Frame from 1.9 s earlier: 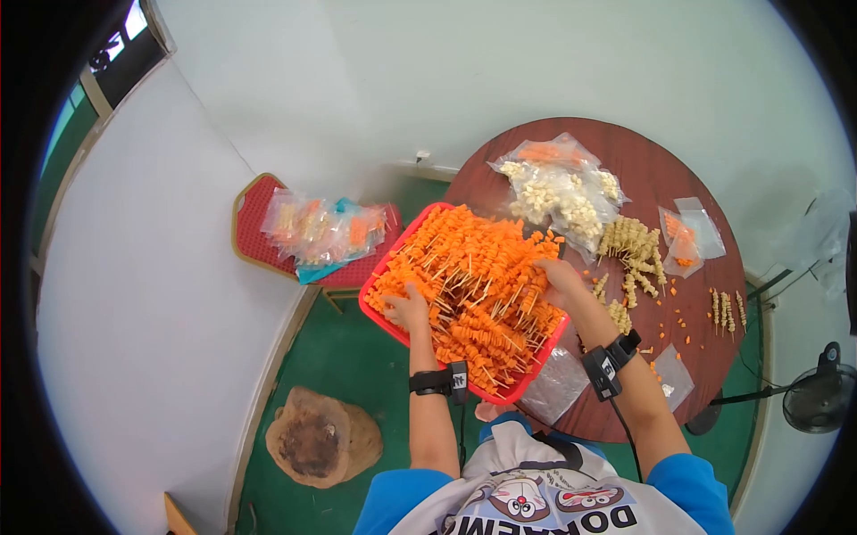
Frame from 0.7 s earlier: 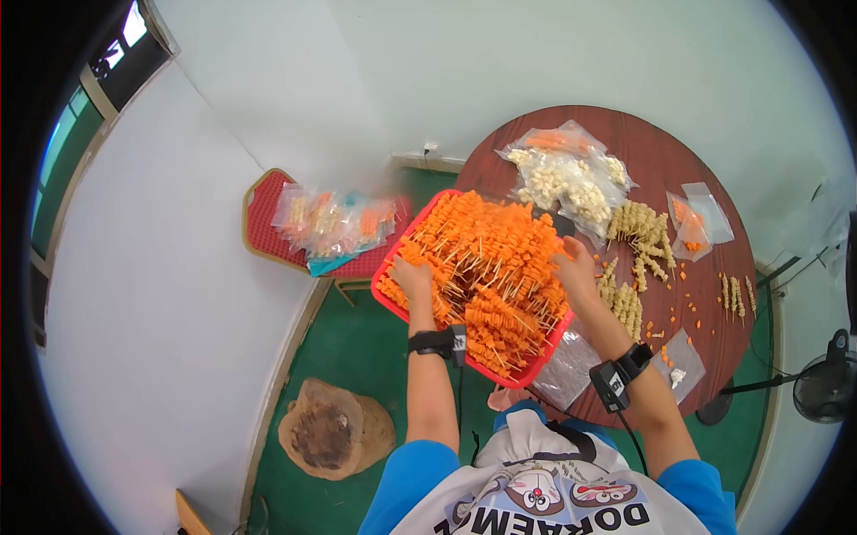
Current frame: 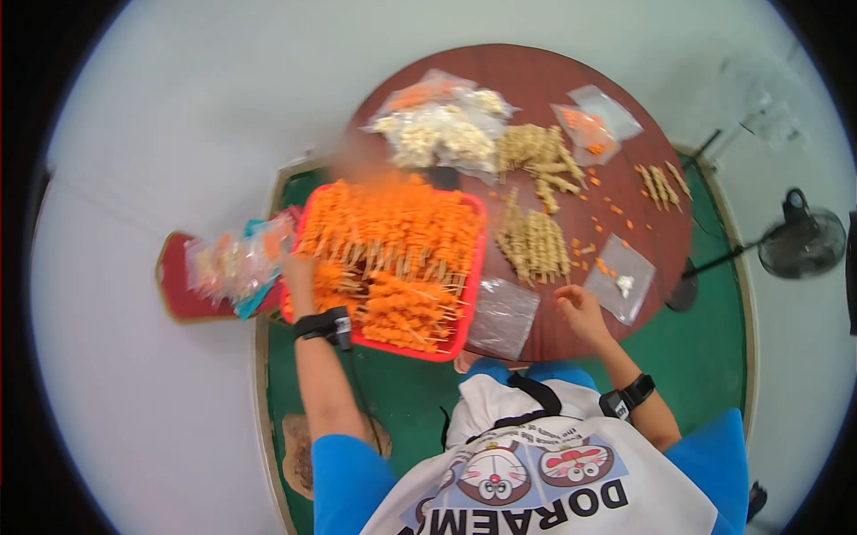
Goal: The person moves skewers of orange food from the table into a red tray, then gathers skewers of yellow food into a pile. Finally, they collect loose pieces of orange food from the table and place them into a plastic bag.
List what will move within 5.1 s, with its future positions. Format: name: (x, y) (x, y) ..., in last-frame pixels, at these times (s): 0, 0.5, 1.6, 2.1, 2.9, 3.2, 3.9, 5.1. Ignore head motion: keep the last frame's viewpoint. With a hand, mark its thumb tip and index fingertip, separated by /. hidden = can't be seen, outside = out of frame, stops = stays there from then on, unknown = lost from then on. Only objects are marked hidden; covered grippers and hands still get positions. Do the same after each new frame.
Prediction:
small bunch of yellow skewers: (667, 185) (667, 185) (670, 179) (671, 170) (664, 165) (613, 169) (580, 161) (563, 142)
left hand: (310, 257)/(295, 258) (305, 245)/(299, 251) (544, 297)/(539, 295) (544, 217)/(524, 209) (559, 179)/(562, 174) (561, 181)/(560, 174) (544, 135)/(534, 130) (558, 135)/(546, 127)
right hand: (562, 299)/(557, 296) (607, 339)/(607, 335) (677, 179)/(680, 173) (661, 178)/(670, 178) (653, 173)/(650, 172) (601, 166)/(594, 170) (569, 175)/(580, 172) (554, 146)/(564, 153)

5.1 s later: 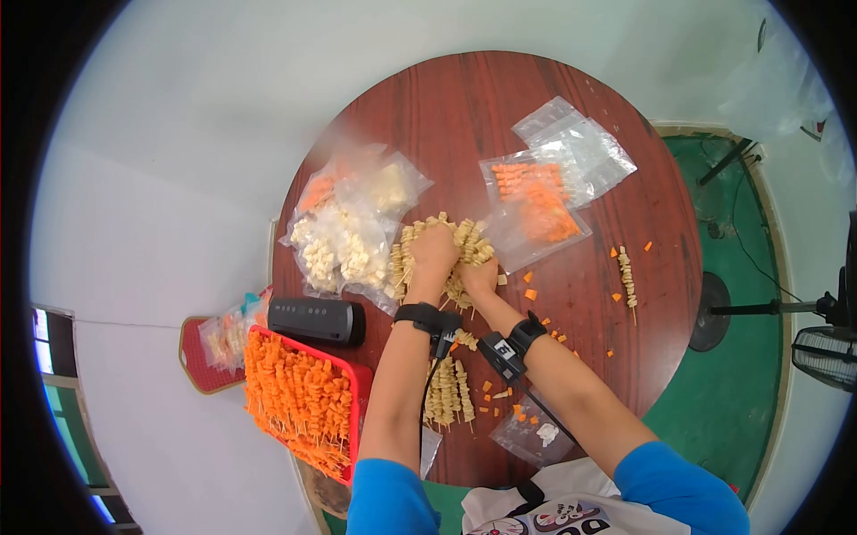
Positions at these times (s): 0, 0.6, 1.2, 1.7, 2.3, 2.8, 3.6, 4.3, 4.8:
single yellow skewer: (627, 280) (627, 280) (627, 280) (626, 271) (483, 269) hidden hidden hidden hidden
large bunch of yellow skewers: (447, 392) (447, 392) (447, 392) (447, 392) (447, 392) (437, 386) (443, 406) (475, 404) (444, 273)
left hand: (458, 246)/(441, 235) (460, 293)/(445, 260) (454, 288)/(443, 255) (477, 299)/(446, 262) (400, 324)/(388, 320) (418, 384)/(392, 382) (433, 408)/(427, 405) (465, 415)/(455, 408) (444, 277)/(422, 270)
right hand: (458, 260)/(485, 255) (462, 263)/(464, 266) (522, 305)/(512, 283) (627, 283)/(640, 270) (470, 264)/(474, 268) (451, 355)/(463, 345) (437, 417)/(457, 399) (475, 428)/(491, 403) (445, 291)/(466, 270)

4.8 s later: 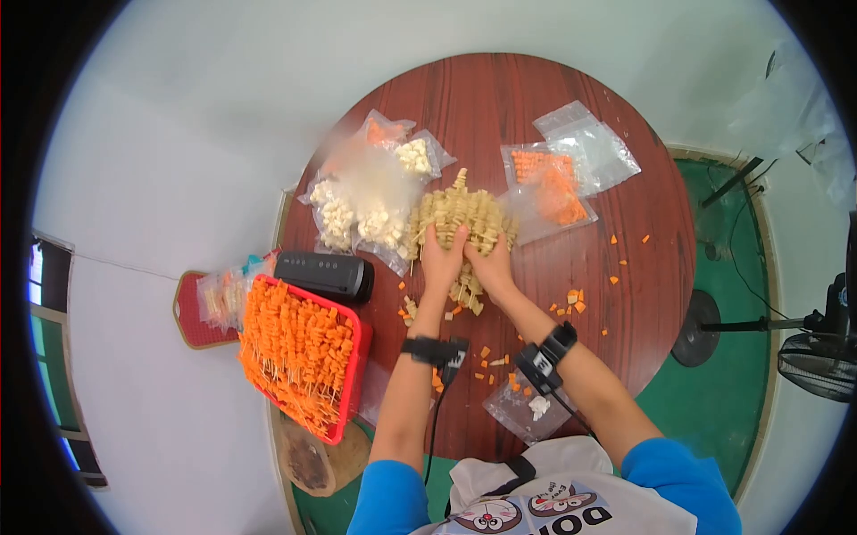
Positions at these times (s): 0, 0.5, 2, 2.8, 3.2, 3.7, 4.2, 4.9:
pair of yellow skewers: (466, 297) (466, 297) (448, 320) (425, 209) hidden hidden hidden hidden
empty clear plastic bag: (528, 408) (528, 408) (528, 408) (528, 408) (534, 392) (540, 396) (564, 377) (397, 420)
crumpled white tissue: (538, 407) (538, 407) (538, 407) (538, 407) (538, 407) (530, 390) (534, 384) (526, 377)
left hand: (465, 227)/(445, 222) (462, 211)/(449, 201) (427, 325)/(423, 315) (424, 212)/(422, 208) (464, 337)/(461, 329) (530, 389)/(515, 365) (526, 381)/(512, 361) (382, 429)/(370, 420)
right hand: (464, 242)/(483, 228) (470, 221)/(495, 219) (470, 325)/(470, 316) (562, 381)/(574, 362) (556, 380)/(557, 374) (561, 377)/(554, 370) (601, 360)/(597, 350) (528, 390)/(521, 376)

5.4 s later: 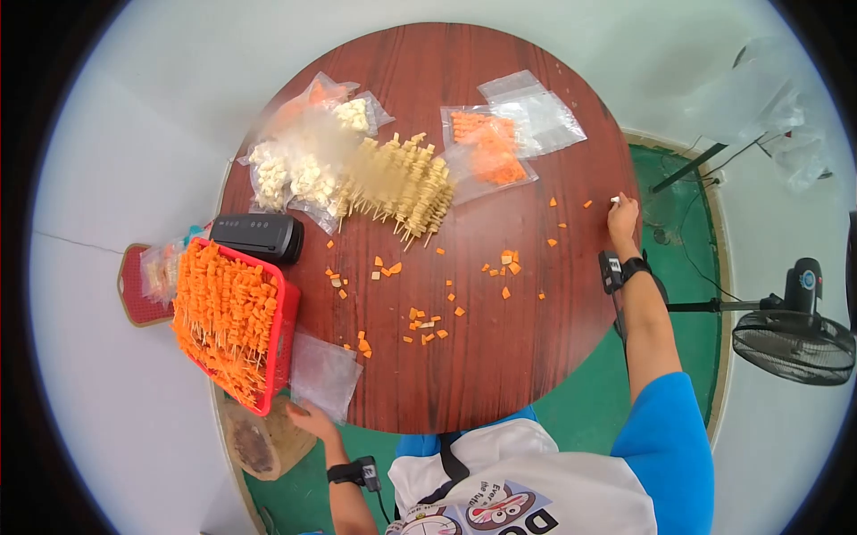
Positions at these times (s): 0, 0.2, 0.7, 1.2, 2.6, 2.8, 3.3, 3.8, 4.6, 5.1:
empty clear plastic bag: (323, 374) (323, 374) (323, 374) (323, 374) (323, 374) (349, 352) (328, 358) stops
crumpled white tissue: (616, 201) (569, 192) (505, 272) (501, 244) (459, 321) (541, 262) (434, 332) (452, 307) (482, 266) (482, 266)
loose orange food pieces: (431, 318) (431, 318) (458, 314) (462, 308) (440, 318) (440, 318) (423, 323) (434, 322) (421, 334) (407, 343)
left hand: (303, 400)/(285, 401) (330, 367)/(319, 360) (343, 241)/(328, 233) (452, 298)/(448, 280) (414, 319)/(393, 303) (368, 346)/(346, 337) (352, 352)/(339, 344) (411, 325)/(406, 315) (392, 364)/(381, 356) (398, 354)/(400, 348)
right hand: (616, 202)/(620, 192) (570, 193)/(572, 181) (511, 282)/(504, 275) (504, 259)/(494, 244) (463, 323)/(456, 312) (545, 265)/(544, 255) (442, 327)/(430, 315) (467, 282)/(460, 260) (408, 338)/(398, 297) (409, 365)/(392, 348)

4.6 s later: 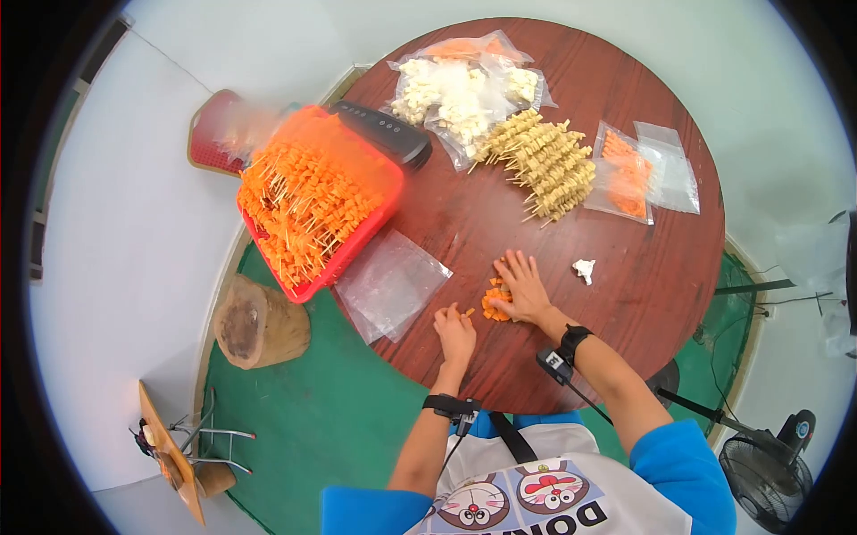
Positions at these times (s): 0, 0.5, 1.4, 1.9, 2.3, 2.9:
loose orange food pieces: (495, 302) (479, 304) (497, 315) (490, 332) (451, 352) (447, 356)
left hand: (460, 315)/(452, 303) (472, 309)/(475, 305) (485, 312)/(503, 310) (484, 318)/(492, 316) (442, 339)/(447, 334) (442, 343)/(449, 339)
right hand: (490, 299)/(502, 258) (477, 324)/(473, 300) (479, 346)/(486, 337) (505, 342)/(517, 312) (467, 324)/(477, 281) (495, 303)/(502, 301)

